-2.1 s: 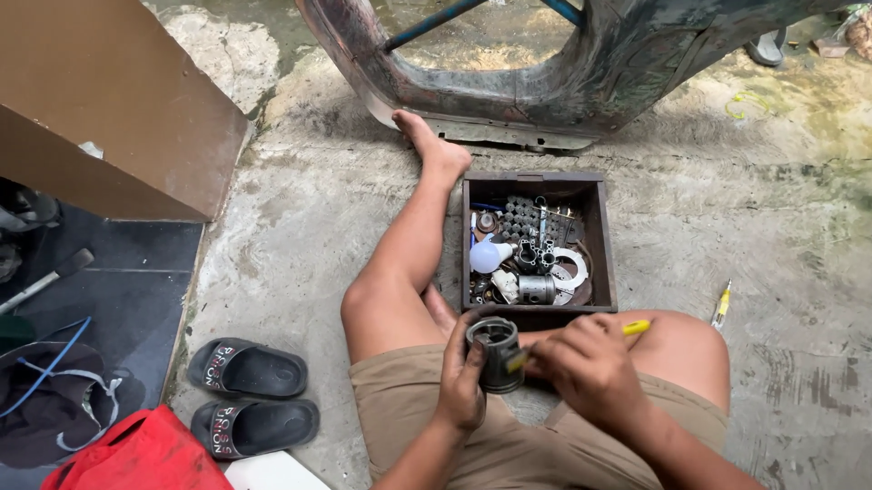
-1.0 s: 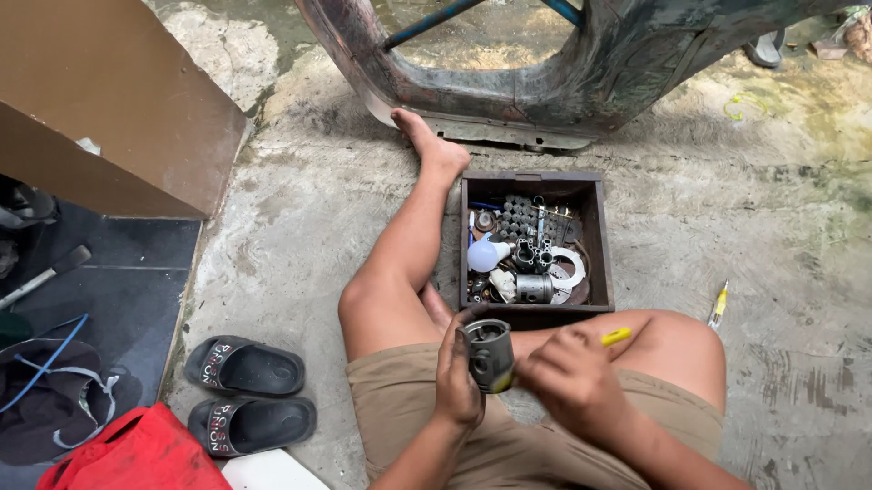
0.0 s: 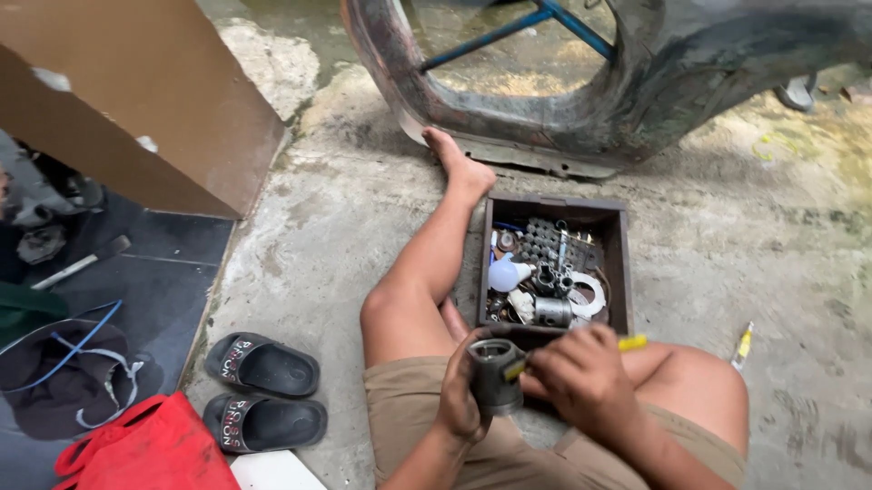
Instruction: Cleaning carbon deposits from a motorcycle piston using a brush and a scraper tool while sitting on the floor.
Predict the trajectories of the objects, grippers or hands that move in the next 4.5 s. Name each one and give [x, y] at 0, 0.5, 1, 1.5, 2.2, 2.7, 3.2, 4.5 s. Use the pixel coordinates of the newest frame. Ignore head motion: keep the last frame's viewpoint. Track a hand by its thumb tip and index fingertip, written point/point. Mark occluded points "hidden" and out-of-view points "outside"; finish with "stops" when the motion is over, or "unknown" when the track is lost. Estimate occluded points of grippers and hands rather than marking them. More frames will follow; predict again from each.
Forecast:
gray metal piston: [496, 376] [467, 373] [466, 382] [492, 375] [582, 373] [568, 356] [577, 355] [561, 349]
yellow-handled brush: [575, 355] [539, 356] [547, 354] [560, 383] [645, 388] [635, 362] [649, 364] [647, 363]
left hand: [468, 348]/[502, 328] [444, 354]/[462, 328] [451, 365]/[461, 339] [486, 364]/[490, 338] [586, 356]/[590, 342] [568, 333]/[579, 322] [565, 326]/[580, 319] [551, 328]/[563, 304]
right hand: [536, 368]/[532, 357] [499, 381]/[487, 364] [501, 383]/[494, 369] [519, 403]/[518, 393] [605, 394]/[604, 381] [592, 371]/[590, 355] [606, 370]/[602, 358] [601, 376]/[597, 363]

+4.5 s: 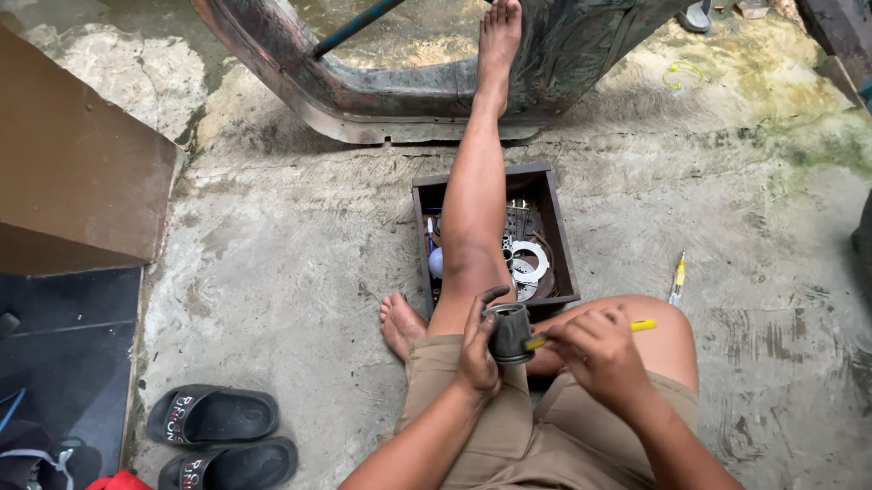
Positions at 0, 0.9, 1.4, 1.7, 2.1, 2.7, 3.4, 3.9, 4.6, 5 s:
yellow-handled brush: [589, 333] [590, 339] [583, 341] [574, 344] [585, 343] [588, 338] [585, 350] [589, 346] [598, 329] [574, 349]
left hand: [495, 315]/[505, 288] [494, 323]/[506, 286] [514, 326]/[511, 301] [506, 318]/[510, 291] [524, 322]/[515, 293] [501, 328]/[499, 280] [517, 330]/[516, 294] [519, 329]/[522, 303] [503, 329]/[521, 295] [495, 323]/[514, 297]
right hand: [549, 354]/[542, 343] [557, 359]/[552, 347] [551, 360]/[549, 350] [539, 365]/[537, 352] [547, 362]/[545, 352] [555, 357]/[550, 346] [548, 369]/[546, 361] [553, 359]/[550, 351] [553, 351]/[555, 344] [541, 362]/[539, 354]

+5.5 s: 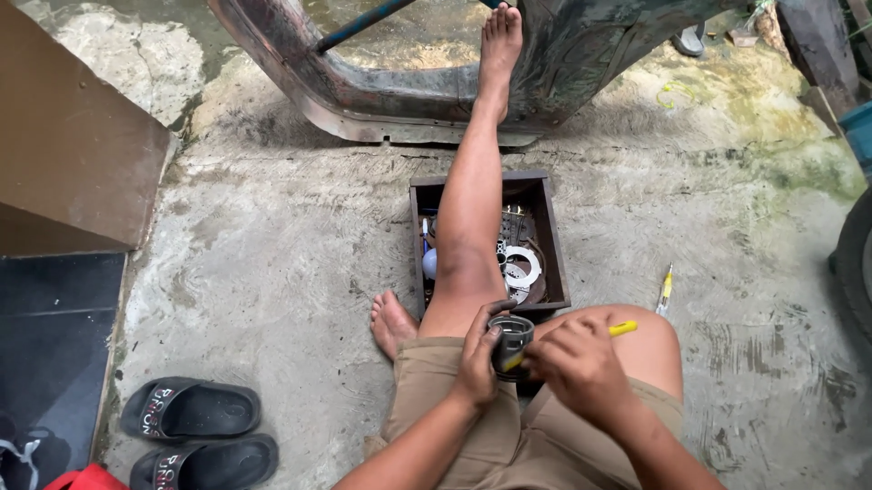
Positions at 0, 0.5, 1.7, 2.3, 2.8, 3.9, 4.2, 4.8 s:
yellow-handled brush: [571, 344] [573, 345] [572, 353] [562, 366] [563, 365] [566, 360] [579, 355] [586, 359]
right hand: [535, 358]/[533, 344] [538, 356]/[538, 347] [536, 354]/[530, 343] [531, 371]/[523, 360] [528, 370]/[527, 360] [524, 372]/[521, 359] [532, 364]/[533, 352] [543, 363]/[542, 352]

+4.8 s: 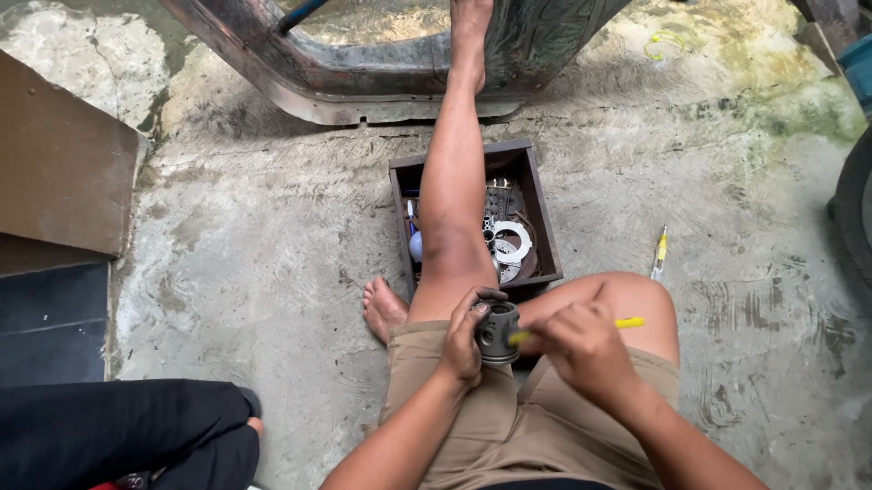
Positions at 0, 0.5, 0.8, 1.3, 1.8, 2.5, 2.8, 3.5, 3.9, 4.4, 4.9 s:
gray metal piston: [496, 331] [496, 332] [497, 329] [502, 334] [505, 332] [504, 334] [503, 334] [500, 334] [501, 334] [496, 344] [415, 415]
yellow-handled brush: [575, 329] [574, 333] [569, 337] [566, 343] [566, 341] [567, 342] [577, 328] [579, 322] [561, 344] [554, 351] [471, 416]
left hand: [482, 308]/[503, 297] [483, 309]/[503, 297] [482, 307]/[502, 296] [493, 308]/[511, 301] [496, 308]/[514, 300] [495, 304]/[514, 298] [494, 304]/[514, 298] [490, 303]/[514, 296] [488, 302]/[513, 297] [486, 316]/[503, 307] [421, 404]/[413, 376]
right hand: [533, 337]/[531, 327] [534, 345]/[531, 333] [531, 346]/[531, 335] [528, 350]/[533, 343] [533, 356]/[531, 344] [536, 353]/[534, 344] [534, 346]/[538, 339] [537, 341]/[538, 332] [525, 353]/[524, 340] [517, 364]/[517, 353] [445, 446]/[433, 438]

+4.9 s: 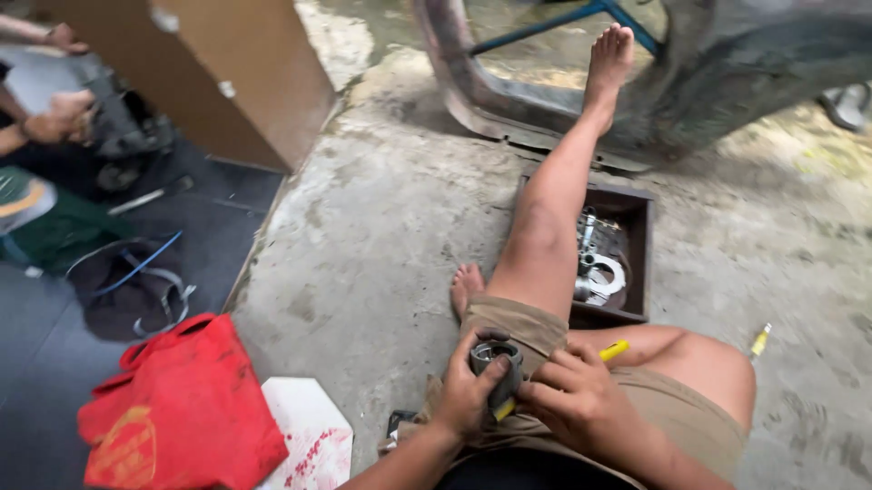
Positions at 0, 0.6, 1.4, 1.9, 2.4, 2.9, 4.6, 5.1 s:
gray metal piston: [496, 373] [444, 401] [451, 407] [502, 386] [508, 376] [452, 378] [521, 246] [557, 254]
yellow-handled brush: [561, 380] [507, 384] [508, 416] [561, 394] [565, 384] [521, 354] [611, 257] [646, 266]
left hand: [507, 363]/[503, 342] [434, 389]/[445, 361] [461, 411]/[460, 369] [504, 379]/[513, 340] [511, 372]/[519, 344] [452, 367]/[451, 338] [515, 230]/[535, 212] [551, 241]/[569, 219]
right hand: [527, 397]/[521, 384] [469, 410]/[464, 397] [467, 437]/[485, 420] [523, 410]/[535, 394] [530, 407]/[541, 392] [486, 385]/[506, 374] [562, 276]/[579, 273] [594, 282]/[615, 277]

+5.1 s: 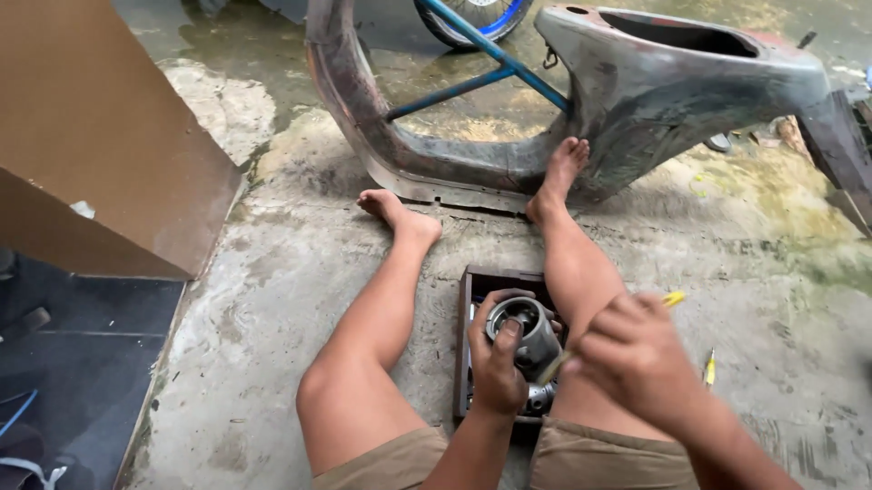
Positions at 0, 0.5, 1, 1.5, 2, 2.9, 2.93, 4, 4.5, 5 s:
gray metal piston: [523, 336] [530, 346] [529, 346] [539, 345] [541, 356] [537, 355] [535, 354] [540, 357] [536, 354] [532, 360]
yellow-handled brush: [612, 335] [610, 358] [603, 352] [616, 343] [629, 355] [620, 362] [625, 356] [640, 362] [632, 362] [624, 381]
left hand: [515, 326]/[526, 294] [524, 337]/[535, 306] [523, 340]/[537, 309] [522, 338]/[548, 312] [502, 336]/[547, 315] [511, 343]/[540, 315] [511, 343]/[539, 314] [508, 333]/[544, 315] [509, 344]/[542, 309] [505, 352]/[536, 314]
right hand: [566, 359]/[585, 350] [564, 372]/[585, 362] [556, 369]/[582, 362] [560, 366]/[593, 363] [574, 371]/[606, 369] [562, 377]/[594, 370] [567, 371]/[599, 363] [573, 378]/[609, 377] [573, 374]/[610, 375] [567, 391]/[599, 387]

